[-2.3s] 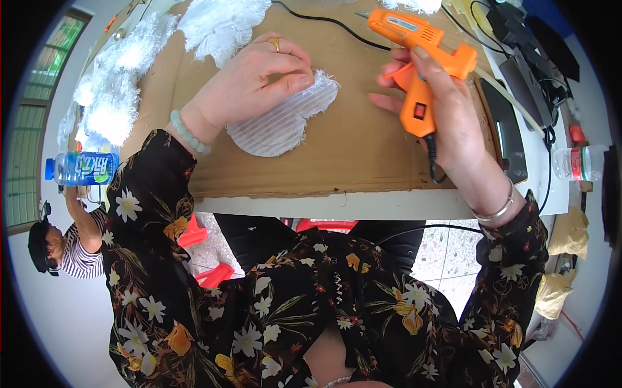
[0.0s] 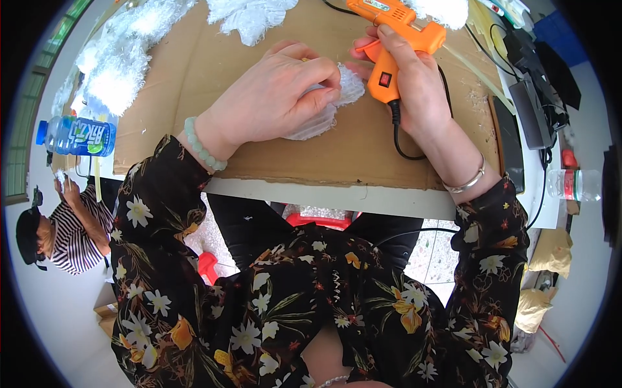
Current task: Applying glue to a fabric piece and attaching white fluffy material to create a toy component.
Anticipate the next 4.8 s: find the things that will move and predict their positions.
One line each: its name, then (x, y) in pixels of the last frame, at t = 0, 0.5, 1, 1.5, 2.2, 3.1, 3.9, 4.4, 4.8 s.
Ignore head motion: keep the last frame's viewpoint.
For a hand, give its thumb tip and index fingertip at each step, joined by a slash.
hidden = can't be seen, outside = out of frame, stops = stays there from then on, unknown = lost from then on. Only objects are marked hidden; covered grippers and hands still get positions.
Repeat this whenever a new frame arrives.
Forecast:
orange hot glue gun: (397, 37) (395, 43) (391, 39) (388, 38) (394, 30) (396, 29) (383, 27) stops
white ribbed fabric piece with fluffy edge: (328, 105) (314, 108) (352, 89) (337, 76) (354, 74) (333, 63) (317, 58) (293, 66) (293, 66)
left hand: (330, 95)/(326, 88) (319, 78)/(315, 71) (326, 100)/(329, 93) (312, 72)/(311, 68) (336, 79)/(345, 72) (324, 61)/(325, 40) (312, 59)/(314, 33) (283, 53)/(279, 41) (309, 142)/(299, 107)
right hand: (391, 29)/(372, 27) (388, 36)/(365, 38) (375, 26)/(364, 27) (379, 29)/(358, 29) (387, 24)/(366, 23) (382, 18)/(362, 16) (371, 20)/(352, 24) (364, 23)/(348, 27) (367, 26)/(352, 31)

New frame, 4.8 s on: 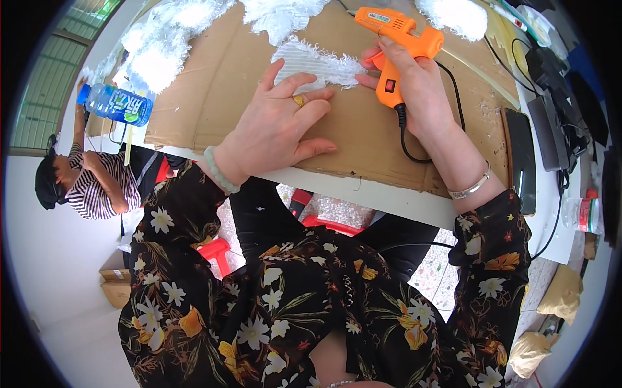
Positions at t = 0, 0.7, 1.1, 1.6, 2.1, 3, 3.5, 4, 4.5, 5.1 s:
orange hot glue gun: (399, 43) (398, 43) (397, 44) (401, 43) (435, 34) (430, 97) (409, 97) (411, 104) (407, 109) (412, 105)
white ribbed fabric piece with fluffy edge: (313, 66) (323, 60) (321, 57) (318, 63) (323, 64) (316, 94) (312, 89) (317, 90) stops
left hand: (329, 146)/(321, 111) (337, 121)/(326, 82) (329, 111)/(323, 78) (302, 93)/(305, 86) (306, 91)/(305, 84) (294, 132)/(302, 117) (292, 133)/(300, 119) (297, 135)/(304, 123) (294, 140)/(305, 121) (297, 140)/(306, 123)
right hand: (385, 39)/(373, 44) (385, 37)/(371, 43) (385, 38)/(371, 44) (388, 38)/(374, 43) (421, 30)/(401, 24) (440, 122)/(419, 100) (405, 124)/(403, 113) (405, 130)/(404, 121) (402, 138)/(402, 121) (407, 130)/(408, 116)

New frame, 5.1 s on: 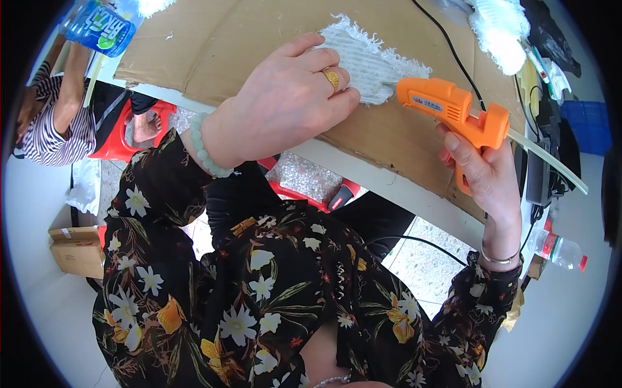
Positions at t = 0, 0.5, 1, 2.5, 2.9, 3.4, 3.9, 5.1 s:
orange hot glue gun: (456, 116) (446, 121) (438, 116) (473, 84) (468, 68) (464, 67) (459, 66) (449, 95)
white ribbed fabric piece with fluffy edge: (369, 63) (374, 63) (375, 70) (379, 76) (389, 81) (383, 73) (412, 82) (412, 82)
left hand: (326, 106)/(343, 92) (332, 93)/(352, 86) (317, 61)/(359, 56) (336, 118)/(358, 105) (354, 115)/(369, 113) (352, 71)/(353, 70) (335, 151)/(360, 129) (291, 127)/(294, 123)
right hand: (446, 139)/(444, 122) (434, 152)/(432, 127) (427, 148)/(425, 126) (483, 84)/(447, 83) (471, 59)/(438, 52) unknown

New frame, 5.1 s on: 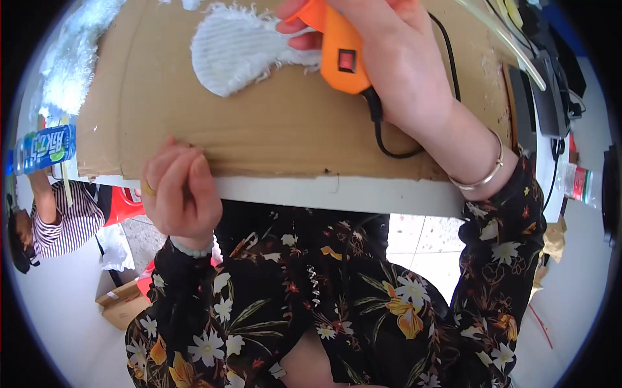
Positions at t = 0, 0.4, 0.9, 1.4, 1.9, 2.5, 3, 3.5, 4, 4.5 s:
orange hot glue gun: (342, 15) (400, 11) outside outside outside outside outside outside outside outside
white ribbed fabric piece with fluffy edge: (248, 48) (248, 48) (248, 48) (248, 48) (248, 48) (248, 48) (248, 48) (273, 31) (266, 30) (267, 24)
left hand: (195, 154)/(194, 150) (226, 145)/(220, 143) (244, 132)/(238, 133) (242, 125)/(240, 125) (244, 148)/(236, 138) (283, 166)/(258, 106) (234, 90)/(222, 72) (238, 53)/(235, 50) (222, 56)/(212, 52) (246, 57)/(241, 55)

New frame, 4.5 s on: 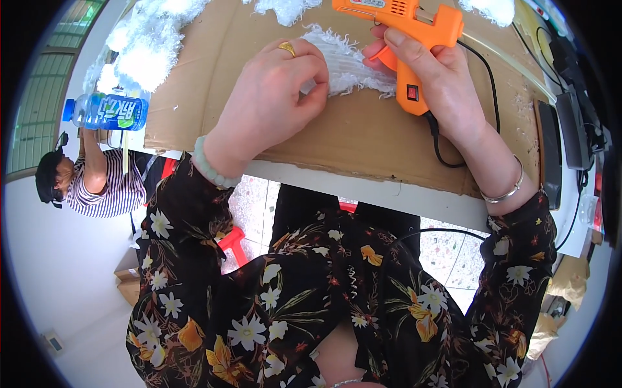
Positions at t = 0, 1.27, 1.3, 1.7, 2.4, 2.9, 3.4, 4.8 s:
orange hot glue gun: (408, 33) (411, 22) (412, 23) (413, 23) (409, 27) (410, 23) (455, 9) (375, 37)
white ribbed fabric piece with fluffy edge: (342, 64) (331, 63) (332, 63) (342, 72) (341, 72) (341, 72) (341, 72) (303, 69)
left hand: (321, 85)/(318, 84) (291, 85)/(292, 76) (294, 85)/(295, 77) (304, 89)/(301, 86) (269, 83)/(272, 75) (332, 137)/(324, 92) (334, 35)/(337, 20) (289, 52)/(288, 49)
right hand: (391, 37)/(372, 32) (402, 25)/(382, 23) (401, 24)/(382, 21) (399, 29)/(383, 25) (398, 33)/(382, 25) (397, 33)/(378, 24) (451, 6)/(420, 0) (365, 61)/(368, 56)

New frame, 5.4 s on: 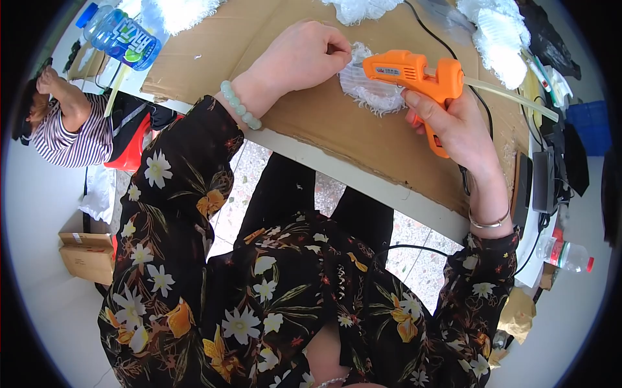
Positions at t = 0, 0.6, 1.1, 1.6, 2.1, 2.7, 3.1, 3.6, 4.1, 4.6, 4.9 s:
orange hot glue gun: (420, 81) (421, 88) (426, 96) (434, 102) (466, 77) (456, 73) stops
white ribbed fabric piece with fluffy edge: (367, 82) (366, 85) (364, 80) (368, 79) (384, 87) (385, 89) (380, 87) (384, 87) (388, 88) stops
left hand: (344, 56)/(342, 55) (343, 56)/(339, 54) (342, 56)/(339, 55) (340, 56)/(337, 55) (312, 67)/(318, 60) (345, 80)/(355, 69) (347, 51)/(356, 41) (346, 84)/(357, 64) (336, 113)/(343, 79) (361, 103)/(368, 73) (343, 83)/(349, 53)
right hand: (408, 96)/(406, 94) (412, 107)/(411, 100) (418, 119)/(418, 108) (428, 125)/(424, 110) (466, 85)/(440, 82) (461, 68)/(435, 63) (458, 68)/(434, 65) (457, 67)/(435, 61) (457, 70)/(438, 61) (456, 70)/(437, 62) (453, 70)/(431, 64)

